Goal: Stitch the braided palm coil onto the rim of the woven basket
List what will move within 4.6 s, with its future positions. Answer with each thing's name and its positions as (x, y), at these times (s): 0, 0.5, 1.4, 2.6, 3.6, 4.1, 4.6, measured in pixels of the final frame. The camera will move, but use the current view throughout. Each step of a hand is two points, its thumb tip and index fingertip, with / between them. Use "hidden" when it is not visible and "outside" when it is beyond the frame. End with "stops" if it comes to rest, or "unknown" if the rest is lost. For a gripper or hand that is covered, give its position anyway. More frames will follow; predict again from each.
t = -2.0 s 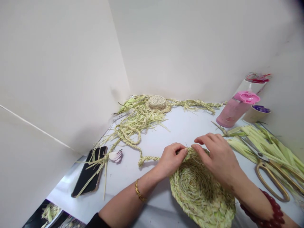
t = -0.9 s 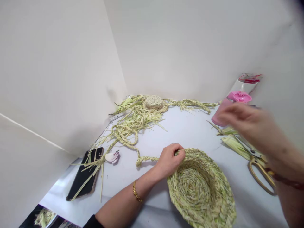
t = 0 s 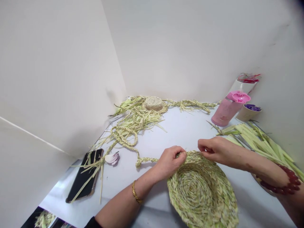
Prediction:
woven straw basket: (202, 190) (202, 189) (203, 188) (206, 194) (208, 197) (206, 201) (206, 199)
sewing needle with thread: (199, 148) (191, 139) (189, 137) (196, 132) (194, 154) (191, 156) (276, 119)
left hand: (183, 155)/(187, 160) (184, 156)/(187, 161) (184, 156)/(188, 161) (193, 156)/(193, 160) (190, 158)/(191, 162) (190, 160)/(189, 163) (193, 155)/(192, 159)
right hand: (204, 151)/(207, 155) (197, 142)/(198, 146) (190, 137)/(194, 142) (196, 128)/(197, 134) (198, 155)/(202, 162) (194, 160)/(202, 163) (280, 122)/(273, 120)

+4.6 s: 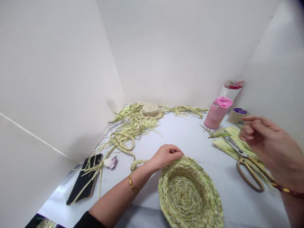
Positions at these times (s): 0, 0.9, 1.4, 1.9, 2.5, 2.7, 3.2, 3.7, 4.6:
woven straw basket: (190, 193) (191, 191) (191, 191) (191, 191) (193, 200) (194, 198) (184, 183) (184, 179) (183, 180)
sewing needle with thread: (247, 122) hidden hidden hidden (182, 163) (169, 165) hidden hidden (188, 155)
left hand: (183, 156)/(183, 160) (181, 136)/(184, 142) (177, 142)/(178, 146) (175, 148)/(174, 154) (170, 171)/(166, 178) (172, 168)/(171, 173) (174, 153)/(176, 142) (176, 154)/(178, 139) (174, 153)/(175, 157)

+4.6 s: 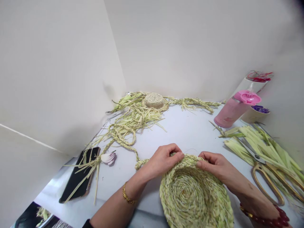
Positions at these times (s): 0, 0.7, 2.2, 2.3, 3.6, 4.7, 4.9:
woven straw basket: (196, 193) (196, 192) (188, 193) (188, 193) (188, 194) (193, 196) (195, 195)
sewing needle with thread: (199, 159) (218, 149) (185, 166) (185, 166) (184, 166) (183, 158) (178, 155)
left hand: (182, 155)/(183, 159) (179, 159)/(180, 164) (177, 160)/(180, 164) (177, 160)/(180, 164) (180, 163)/(181, 166) stops
right hand: (197, 163)/(202, 169) (217, 151)/(210, 148) (191, 168)/(191, 175) (191, 168)/(191, 174) (189, 167)/(191, 175) (189, 158)/(190, 161) (181, 153)/(181, 158)

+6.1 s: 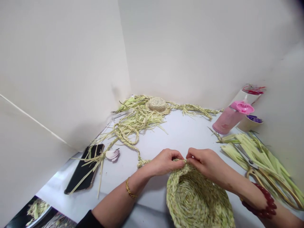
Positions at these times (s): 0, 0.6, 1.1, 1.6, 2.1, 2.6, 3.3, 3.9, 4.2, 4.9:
woven straw basket: (199, 195) (200, 195) (188, 193) (187, 193) (189, 197) (189, 196) (188, 199) stops
sewing needle with thread: (186, 159) (194, 143) hidden hidden hidden hidden hidden (199, 169) (190, 173) (190, 172)
left hand: (182, 165)/(184, 167) (183, 165)/(186, 167) (185, 152)/(183, 155) (181, 161)/(181, 160) (185, 167)/(183, 166) (185, 159)/(183, 164) (183, 164)/(184, 166) (181, 162)/(180, 167) stops
right hand: (189, 161)/(189, 165) (195, 143)/(197, 147) (194, 162)/(198, 168) (199, 165)/(198, 167) (192, 164)/(196, 168) (192, 165)/(197, 169) (190, 165)/(196, 168) (202, 172)/(201, 177) (194, 176)/(196, 184) (194, 176)/(197, 185)

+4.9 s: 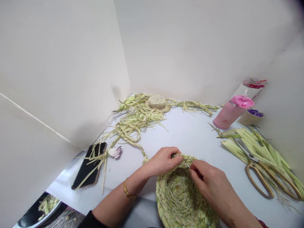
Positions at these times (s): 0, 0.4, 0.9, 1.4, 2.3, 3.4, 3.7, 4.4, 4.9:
woven straw basket: (187, 193) (187, 193) (185, 192) (185, 192) (187, 193) (188, 195) (191, 196) (193, 198) (192, 195)
sewing needle with thread: (189, 166) (188, 165) (186, 167) (184, 166) (186, 165) (183, 158) (182, 157) (245, 102) (217, 129)
left hand: (180, 158)/(180, 163) (181, 158)/(181, 163) (182, 160)/(182, 164) (181, 160)/(183, 164) (183, 162)/(186, 167) (181, 163)/(184, 168) (181, 164)/(182, 169) (182, 165)/(182, 170) (185, 161)/(183, 164)
right hand: (192, 170)/(195, 178) (192, 168)/(192, 175) (191, 169)/(189, 174) (187, 169)/(188, 172) (191, 169)/(192, 178) (191, 170)/(192, 176) (186, 154)/(187, 160) (239, 106)/(235, 108) unknown

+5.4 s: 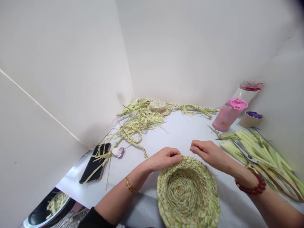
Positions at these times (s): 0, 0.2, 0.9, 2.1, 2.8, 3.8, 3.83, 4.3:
woven straw basket: (189, 193) (190, 194) (190, 194) (185, 185) (183, 185) (184, 189) stops
sewing needle with thread: (190, 149) (193, 142) hidden (193, 152) (192, 153) (191, 162) (190, 163) (185, 165)
left hand: (183, 160)/(181, 165) (185, 163)/(184, 168) (178, 160)/(179, 161) (178, 150)/(179, 153) (179, 152)/(180, 159) (178, 156)/(179, 162) stops
right hand: (193, 147)/(198, 154) (194, 143)/(197, 149) (190, 164)/(198, 169) (191, 157)/(193, 162) (190, 158)/(196, 163) (195, 163)/(194, 167) (193, 164)/(193, 169) (189, 167)/(190, 174)

